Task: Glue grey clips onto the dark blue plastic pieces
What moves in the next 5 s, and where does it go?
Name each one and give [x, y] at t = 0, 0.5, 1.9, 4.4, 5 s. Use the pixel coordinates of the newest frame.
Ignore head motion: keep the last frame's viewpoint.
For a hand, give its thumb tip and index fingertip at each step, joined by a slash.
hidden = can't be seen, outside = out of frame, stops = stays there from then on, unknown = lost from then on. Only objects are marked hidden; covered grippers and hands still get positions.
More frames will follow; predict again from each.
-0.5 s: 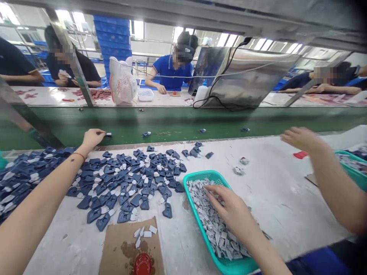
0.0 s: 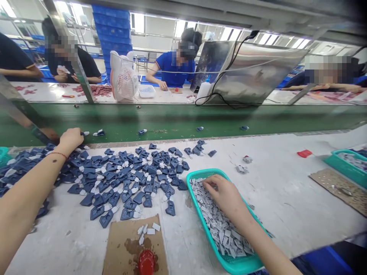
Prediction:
dark blue plastic piece: [83, 134] [97, 175] outside [95, 133] [95, 133]
small grey clip: hidden [166, 240] outside hidden hidden
left hand: [90, 127]/[87, 126] [104, 177]/[102, 169] outside [93, 128]/[89, 126] [122, 123]/[119, 124]
right hand: [206, 181]/[203, 185] [168, 236]/[169, 236] outside [211, 201]/[206, 197] [201, 181]/[196, 184]

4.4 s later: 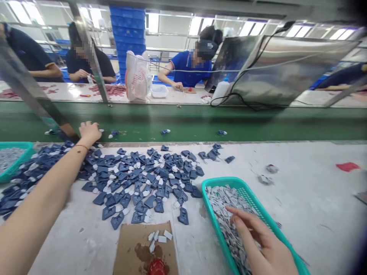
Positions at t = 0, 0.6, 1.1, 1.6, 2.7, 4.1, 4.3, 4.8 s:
dark blue plastic piece: [165, 131] [165, 131] [156, 135] [125, 163] outside outside outside outside
small grey clip: hidden hidden hidden [216, 245] outside outside outside outside
left hand: [107, 128]/[103, 126] [135, 124]/[132, 124] [154, 136]/[151, 137] [136, 152]/[133, 149] outside outside outside outside
right hand: [232, 217]/[225, 211] [217, 192]/[212, 193] [228, 202]/[216, 198] [218, 241]/[213, 238] outside outside outside outside

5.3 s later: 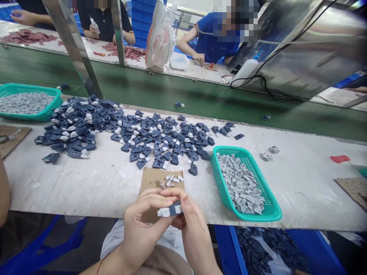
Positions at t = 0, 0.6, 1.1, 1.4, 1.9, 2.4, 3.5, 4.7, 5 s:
dark blue plastic piece: [171, 210] [177, 205] [150, 118] [143, 99] [133, 97] [123, 96] stops
dark blue plastic piece: [179, 105] [179, 105] [179, 105] [179, 105] [167, 95] [172, 89] [171, 198] [151, 203] [148, 201]
small grey clip: hidden hidden hidden hidden hidden hidden [198, 201] [181, 201] [177, 199]
left hand: [175, 210]/[174, 205] [174, 204]/[187, 198] [152, 119]/[152, 116] [145, 101]/[143, 99] [159, 102]/[159, 97] [158, 99]/[158, 98] [200, 195]/[192, 210] [157, 205]/[162, 193] [155, 203]/[158, 201]
right hand: [178, 192]/[161, 194] [190, 189]/[166, 182] [250, 171]/[240, 168] [233, 160]/[225, 159] [234, 158]/[227, 161] [237, 163]/[229, 162] [200, 200]/[196, 196] [184, 197]/[187, 209] [179, 196]/[183, 207]

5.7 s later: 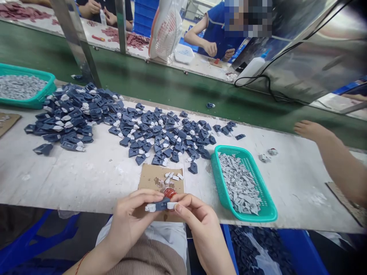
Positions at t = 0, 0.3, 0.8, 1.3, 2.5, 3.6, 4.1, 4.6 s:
dark blue plastic piece: [161, 205] [159, 208] [159, 208] [160, 208] [174, 210] [176, 104] [152, 97] [137, 92]
dark blue plastic piece: [210, 105] [210, 105] [210, 105] [210, 105] [210, 105] [210, 105] [210, 105] [227, 77]
small grey clip: [171, 205] [167, 208] [164, 207] [165, 208] [179, 208] hidden hidden hidden
left hand: [163, 206]/[166, 202] [161, 209]/[164, 204] [154, 209]/[162, 205] [157, 210]/[164, 207] [180, 210]/[183, 205] [167, 109]/[166, 109] unknown
right hand: [174, 202]/[177, 213] [171, 204]/[174, 213] [166, 204]/[169, 214] [167, 204]/[171, 213] [183, 190]/[161, 190] [245, 169]/[231, 165] [230, 163]/[226, 165] [235, 165]/[229, 166]

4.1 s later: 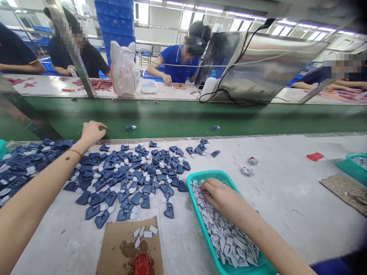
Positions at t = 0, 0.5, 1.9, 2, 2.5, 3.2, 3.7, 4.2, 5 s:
dark blue plastic piece: [102, 142] [93, 137] hidden hidden hidden hidden hidden hidden hidden
dark blue plastic piece: [130, 128] [128, 130] outside outside outside outside outside outside outside
right hand: [205, 191]/[201, 194] [208, 194]/[202, 197] outside outside outside outside outside outside outside

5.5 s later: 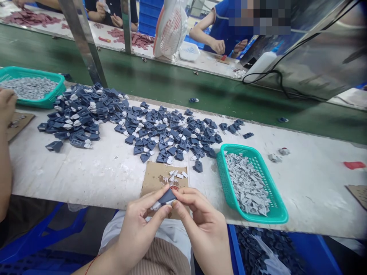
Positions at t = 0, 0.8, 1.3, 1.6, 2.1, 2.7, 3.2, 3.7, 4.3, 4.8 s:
dark blue plastic piece: [167, 197] [180, 197] [163, 134] [153, 87] [142, 88] [130, 89] [130, 89] [130, 89] [130, 89] hidden
dark blue plastic piece: [193, 99] [193, 99] [193, 99] [193, 99] [181, 88] [188, 99] [163, 181] [161, 195] [168, 198] [167, 198]
small grey clip: hidden hidden hidden hidden hidden [245, 164] [194, 193] [183, 196] [179, 200] [172, 200]
left hand: [171, 203]/[172, 185] [191, 200]/[191, 187] [173, 130]/[169, 128] [160, 91]/[157, 88] [169, 93]/[168, 89] [175, 107]/[173, 104] [166, 182]/[161, 172] [159, 196]/[159, 193] [165, 201]/[167, 198] [163, 203]/[167, 201]
right hand: [174, 199]/[170, 197] [190, 191]/[173, 187] [251, 170]/[235, 164] [240, 160]/[231, 158] [238, 158]/[231, 159] [250, 163]/[242, 164] [196, 192]/[194, 191] [185, 193]/[186, 196] [182, 197]/[181, 199] [174, 196]/[175, 199]

